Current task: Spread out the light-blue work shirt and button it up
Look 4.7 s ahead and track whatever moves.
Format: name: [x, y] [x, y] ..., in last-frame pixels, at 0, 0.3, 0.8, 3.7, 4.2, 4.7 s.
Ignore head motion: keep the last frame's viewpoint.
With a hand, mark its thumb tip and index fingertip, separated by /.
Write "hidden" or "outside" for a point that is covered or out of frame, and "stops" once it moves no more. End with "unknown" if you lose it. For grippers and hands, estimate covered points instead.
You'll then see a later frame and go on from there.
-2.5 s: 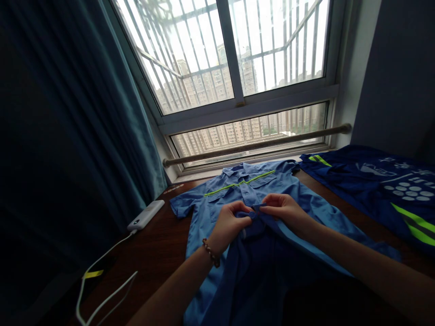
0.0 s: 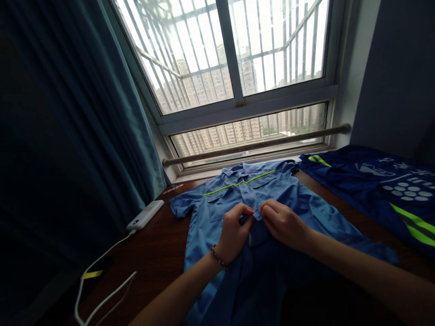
light-blue work shirt: [257, 223] [258, 224] [258, 223] [259, 245] stops
left hand: [251, 217]/[255, 216] [254, 219]/[256, 219] [257, 217]/[258, 217] [216, 236]/[220, 232] [241, 191]/[240, 189] [241, 196]/[236, 190]
right hand: [265, 215]/[262, 221] [265, 219]/[265, 227] [263, 221]/[256, 217] [327, 188]/[326, 188] [335, 173]/[338, 171] [325, 179]/[333, 177]

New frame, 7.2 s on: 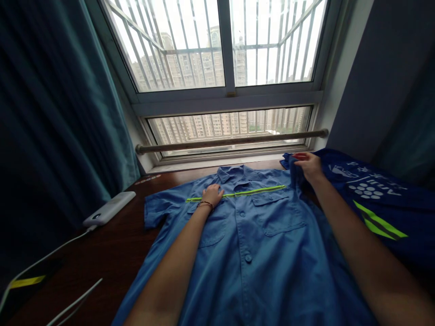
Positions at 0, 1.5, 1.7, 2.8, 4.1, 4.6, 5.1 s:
left hand: [223, 191]/[221, 188] [161, 203]/[158, 202] [159, 198]/[156, 199] [201, 190]/[197, 186] [195, 186]/[188, 185] stops
right hand: [293, 165]/[294, 158] [259, 192]/[259, 186] [259, 192]/[259, 186] [258, 195]/[258, 186] [239, 176]/[241, 179] [233, 181]/[238, 177] [245, 167]/[244, 167]

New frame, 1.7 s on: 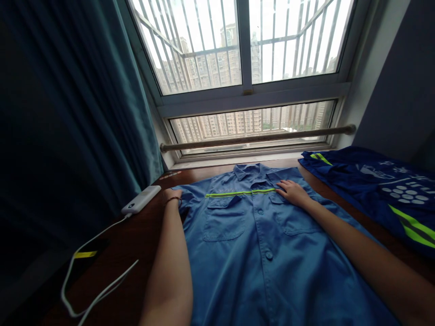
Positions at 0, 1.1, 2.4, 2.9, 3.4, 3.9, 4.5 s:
left hand: [182, 191]/[179, 192] [219, 186]/[215, 182] [213, 182]/[206, 181] stops
right hand: [277, 191]/[276, 184] [276, 193]/[276, 184] [256, 173]/[257, 177] [250, 179]/[255, 174] [263, 164]/[262, 165] [259, 166]/[253, 168] [247, 182]/[246, 176]

